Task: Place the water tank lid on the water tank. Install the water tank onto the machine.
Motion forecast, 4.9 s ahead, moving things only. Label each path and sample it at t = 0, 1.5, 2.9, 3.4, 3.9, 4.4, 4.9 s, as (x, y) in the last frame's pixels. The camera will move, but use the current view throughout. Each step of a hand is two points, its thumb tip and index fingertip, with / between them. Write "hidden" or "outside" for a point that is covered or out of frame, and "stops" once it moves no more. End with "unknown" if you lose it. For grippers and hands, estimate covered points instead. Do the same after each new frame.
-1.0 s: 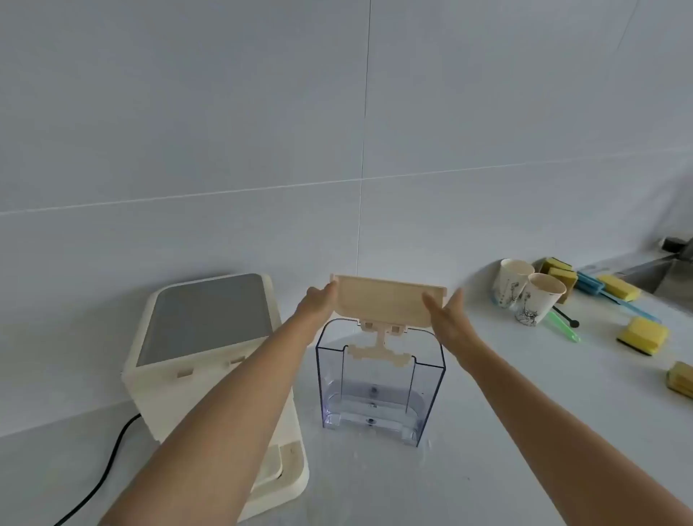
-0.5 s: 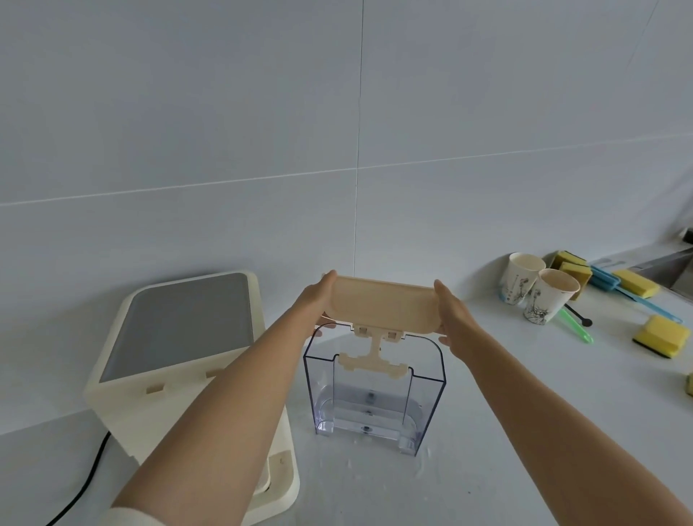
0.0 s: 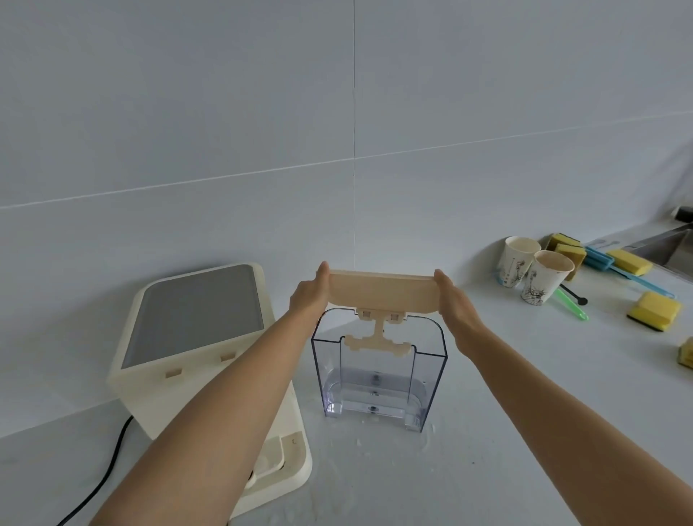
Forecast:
cream water tank lid: (382, 292) (383, 330) (374, 350) (377, 348) (380, 343) stops
clear plastic water tank: (378, 375) (378, 375) (378, 409) (373, 420) (377, 423) (376, 426) (371, 410)
left hand: (325, 262)/(330, 291) (320, 335)/(308, 329) (351, 321)/(356, 323) (367, 314)/(373, 316) (398, 355)/(348, 331) (413, 383)/(360, 346) (388, 390)/(363, 347)
right hand: (435, 271)/(423, 287) (447, 328)/(457, 323) (386, 358)/(411, 367) (367, 360)/(393, 356) (371, 303)/(376, 285) (351, 322)/(352, 290) (371, 322)/(374, 300)

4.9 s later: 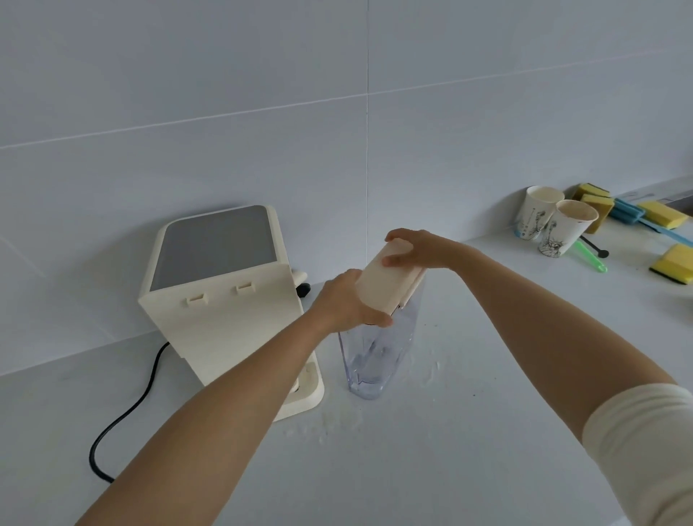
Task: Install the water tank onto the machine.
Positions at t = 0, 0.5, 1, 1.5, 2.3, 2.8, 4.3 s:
cream water tank lid: (388, 279) (399, 278) (398, 278) (400, 276) (391, 268) (288, 261) (220, 284)
clear plastic water tank: (379, 344) (398, 333) (395, 332) (396, 331) (390, 329) (304, 338) (238, 354)
left hand: (393, 319)/(372, 282) (369, 310)/(356, 279) (361, 304)/(354, 272) (375, 326)/(357, 289) (366, 327)/(349, 291) (271, 341)/(262, 305) (199, 364)/(184, 333)
right hand: (380, 260)/(384, 241) (421, 264)/(430, 255) (428, 270)/(439, 254) (424, 333)/(437, 288) (418, 332)/(430, 284) (335, 330)/(345, 280) (266, 352)/(263, 298)

